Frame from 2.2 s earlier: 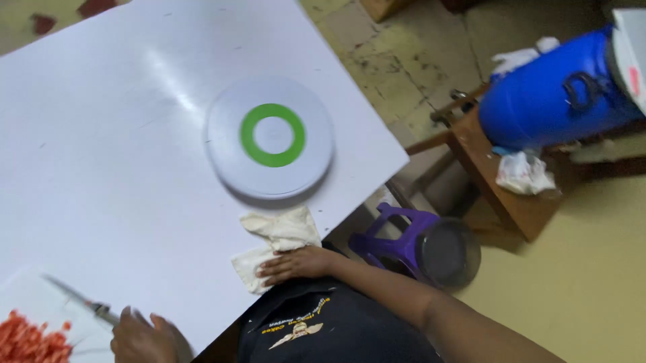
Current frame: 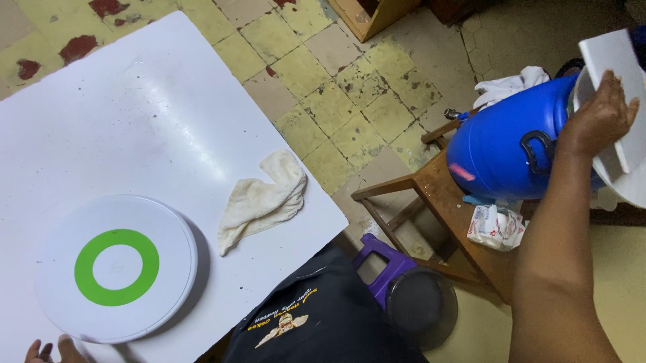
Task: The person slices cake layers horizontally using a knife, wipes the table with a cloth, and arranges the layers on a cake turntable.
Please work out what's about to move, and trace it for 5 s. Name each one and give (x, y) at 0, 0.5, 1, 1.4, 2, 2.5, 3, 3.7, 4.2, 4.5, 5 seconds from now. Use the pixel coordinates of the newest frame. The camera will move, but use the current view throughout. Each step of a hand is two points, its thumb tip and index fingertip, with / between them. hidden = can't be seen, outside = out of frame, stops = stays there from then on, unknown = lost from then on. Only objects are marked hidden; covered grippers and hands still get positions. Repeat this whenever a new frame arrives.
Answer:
white wiping cloth: (262, 202) (262, 202) (249, 278) outside (201, 229) (259, 216) stops
square silver cake board: (618, 96) (182, 247) (55, 341) (139, 314) (66, 287) (121, 269) stops
thicker round red and yellow cake layer: outside outside outside outside outside outside outside outside outside (18, 314) (31, 294)
white parchment sheet: outside outside outside outside outside outside outside outside outside (45, 290) (45, 272)
right hand: (598, 91)/(611, 70) (231, 277)/(210, 277) (234, 240)/(235, 226) (1, 336)/outside (214, 210)/(203, 188) (188, 266)/(165, 247) outside outside outside (83, 357)/(85, 323) (277, 253)/(283, 224)

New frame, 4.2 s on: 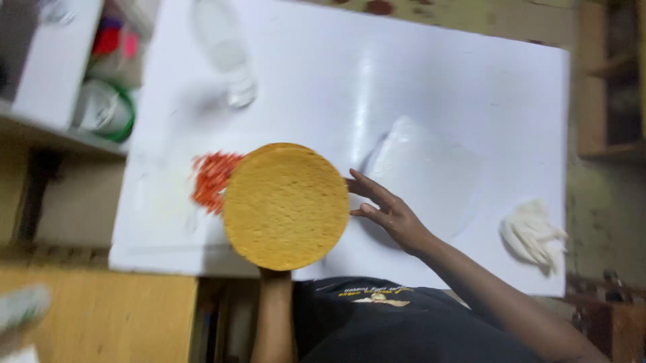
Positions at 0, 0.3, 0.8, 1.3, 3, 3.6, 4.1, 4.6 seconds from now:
thinner round red and yellow cake layer: (286, 209) (305, 126) (314, 119) (327, 119) hidden hidden (421, 182) (421, 182)
thicker round red and yellow cake layer: (283, 148) (336, 156) (336, 149) (337, 156) hidden hidden (324, 129) (324, 129)
white parchment sheet: hidden hidden hidden hidden (478, 200) (572, 173) (597, 218) (498, 296)
white parchment sheet: (283, 197) (344, 154) (336, 141) (331, 141) hidden hidden (318, 141) (318, 141)
long serrated knife with black handle: hidden hidden hidden hidden hidden outside (600, 152) (514, 210)
metal icing spatula with black handle: hidden hidden hidden hidden hidden outside (614, 147) (516, 215)
left hand: (214, 198)/(230, 186) (299, 129)/(306, 130) (303, 135)/(293, 138) (334, 124)/(312, 131) (513, 199)/(498, 198) (615, 164)/(602, 159) (618, 214)/(600, 208) (519, 329)/(501, 317)
right hand: (359, 208)/(352, 176) (486, 230)/(474, 208) (544, 268)/(565, 252) (536, 237)/(541, 208) outside outside (601, 180)/(603, 182) (534, 234)/(522, 222)

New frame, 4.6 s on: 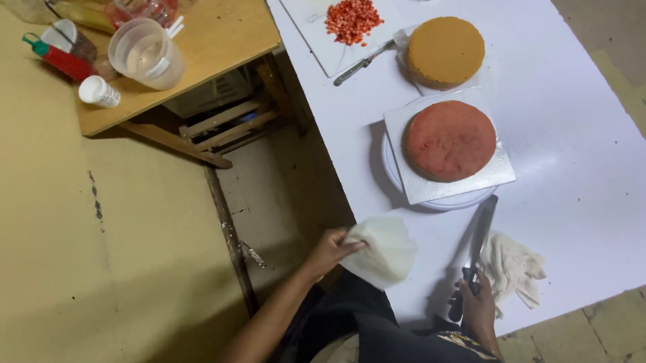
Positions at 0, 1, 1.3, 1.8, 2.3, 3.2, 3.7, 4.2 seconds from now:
white parchment sheet: (381, 250) (248, 72) (216, 28) stops
long serrated knife with black handle: (476, 252) (467, 231) (455, 231) (445, 235) (465, 190) (458, 164) (446, 166) (447, 170)
metal icing spatula with black handle: (472, 257) (474, 211) stops
right hand: (463, 281)/(469, 270) (442, 252)/(451, 256) (419, 243)/(419, 252) (410, 255)/(422, 266) (442, 214)/(453, 218) (440, 189)/(454, 190) (427, 189)/(441, 192) (428, 193)/(432, 197)

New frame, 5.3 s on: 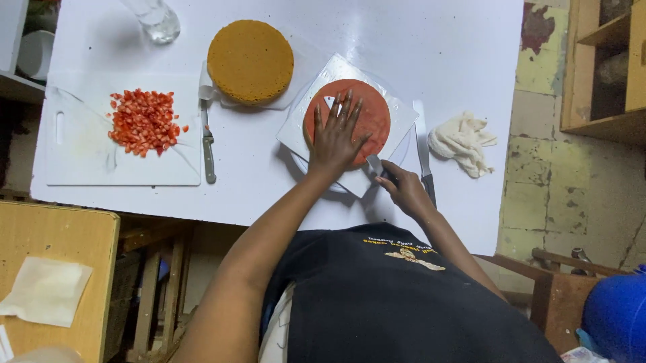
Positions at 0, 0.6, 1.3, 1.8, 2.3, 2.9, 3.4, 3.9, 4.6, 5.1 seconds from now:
thinner round red and yellow cake layer: (347, 122) (345, 123) (349, 120) (349, 120) (349, 120) (351, 116) (353, 104) (355, 101) (300, 56) (300, 56)
thicker round red and yellow cake layer: (250, 61) (250, 61) (250, 61) (250, 61) (250, 61) (250, 61) (250, 61) (250, 61) (254, 64) (227, 25)
long serrated knife with black handle: (363, 151) (396, 179) (486, 147) (469, 98) (491, 151) (454, 84) (415, 121) (416, 142) (371, 112) (334, 91)
thin red cake slice: hidden hidden (304, 100) (415, 194) (466, 209) (460, 209) stops
left hand: (374, 133)/(363, 99) (366, 132)/(351, 99) (310, 94)/(302, 84) (429, 190)/(428, 177) (476, 199)/(470, 184) (334, 104)/(304, 104) (353, 104)/(331, 83) (345, 158)/(365, 148) (241, 57)/(224, 64) (198, 25)/(185, 18)
right hand: (377, 178)/(382, 162) (421, 212)/(421, 195) (463, 174)/(475, 166) (470, 148)/(476, 133) (492, 189)/(495, 180) (444, 118)/(453, 107) (385, 151)/(391, 153) (392, 171)/(398, 170) (368, 151)/(379, 141) (328, 127)/(344, 97)

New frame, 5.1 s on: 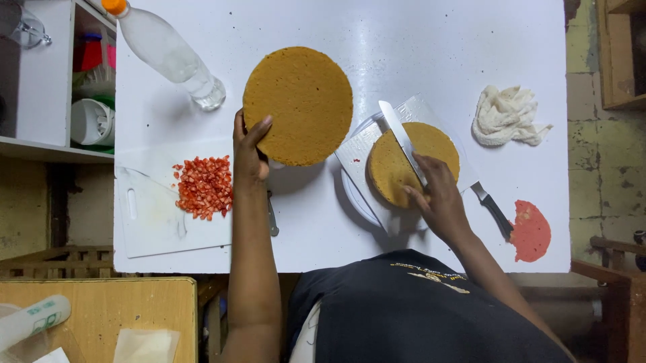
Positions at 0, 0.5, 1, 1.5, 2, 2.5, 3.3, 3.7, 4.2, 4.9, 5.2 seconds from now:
thicker round red and yellow cake layer: (298, 106) (395, 159) (430, 178) (450, 167) (389, 136) (431, 164) (421, 160) (431, 164) (413, 143) (424, 158) (417, 163)
white parchment sheet: (323, 150) (351, 178) (331, 147) (240, 110) stops
long serrated knife with black handle: (406, 149) (405, 140) (405, 131) (404, 122) (450, 191) (504, 168) (495, 159) (538, 142) (515, 136) (498, 132) (490, 133)
left hand: (275, 115)/(255, 104) (350, 163)/(355, 171) (290, 121)/(285, 119) (332, 123)/(313, 98) (357, 132)/(366, 120) (421, 147)/(414, 118) (405, 157)/(379, 132) (418, 135)/(404, 118) (386, 171)/(385, 156) (407, 163)/(374, 145) (413, 169)/(379, 144)
right hand: (405, 186)/(417, 153) (429, 156)/(400, 149) (484, 182)/(454, 170) (497, 180)/(476, 164) (452, 208)/(463, 181) (487, 216)/(487, 208) (480, 193)/(474, 188) (520, 171)/(514, 155) (504, 163)/(501, 152) (482, 156)/(481, 152) (476, 151)/(478, 147)

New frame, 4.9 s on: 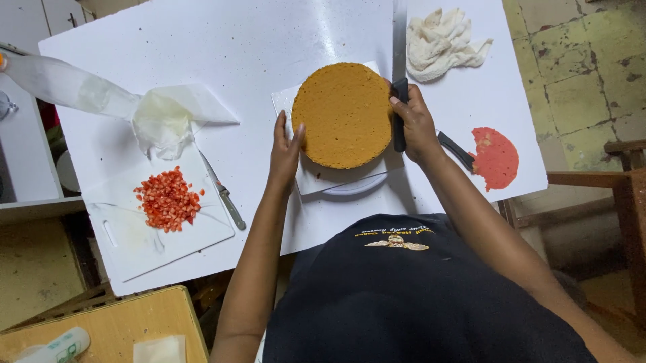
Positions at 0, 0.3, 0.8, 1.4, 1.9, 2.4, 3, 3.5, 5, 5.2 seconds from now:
thicker round red and yellow cake layer: (342, 115) (336, 122) (339, 121) (346, 117) (343, 118) (347, 118) (331, 114) (331, 118) (332, 122) (331, 116)
long serrated knife with black handle: (400, 66) (388, 69) (400, 75) (428, 84) (403, 123) (423, 122) (423, 117) (382, 110) (400, 180) (415, 182)
left hand: (309, 126)/(286, 116) (320, 130)/(289, 114) (313, 110)/(292, 94) (350, 108)/(358, 74) (361, 115)/(365, 76) (335, 108)/(308, 93) (357, 148)/(360, 124) (358, 174)/(351, 114) (363, 165)/(361, 120) (373, 159)/(384, 138)
right hand: (392, 95)/(392, 92) (380, 93)/(382, 88) (393, 106)/(393, 103) (420, 131)/(422, 123) (416, 167)/(410, 162) (424, 160)/(420, 156) (428, 154)/(422, 152) (412, 152)/(407, 151) (428, 198)/(423, 186) (452, 204)/(447, 190)

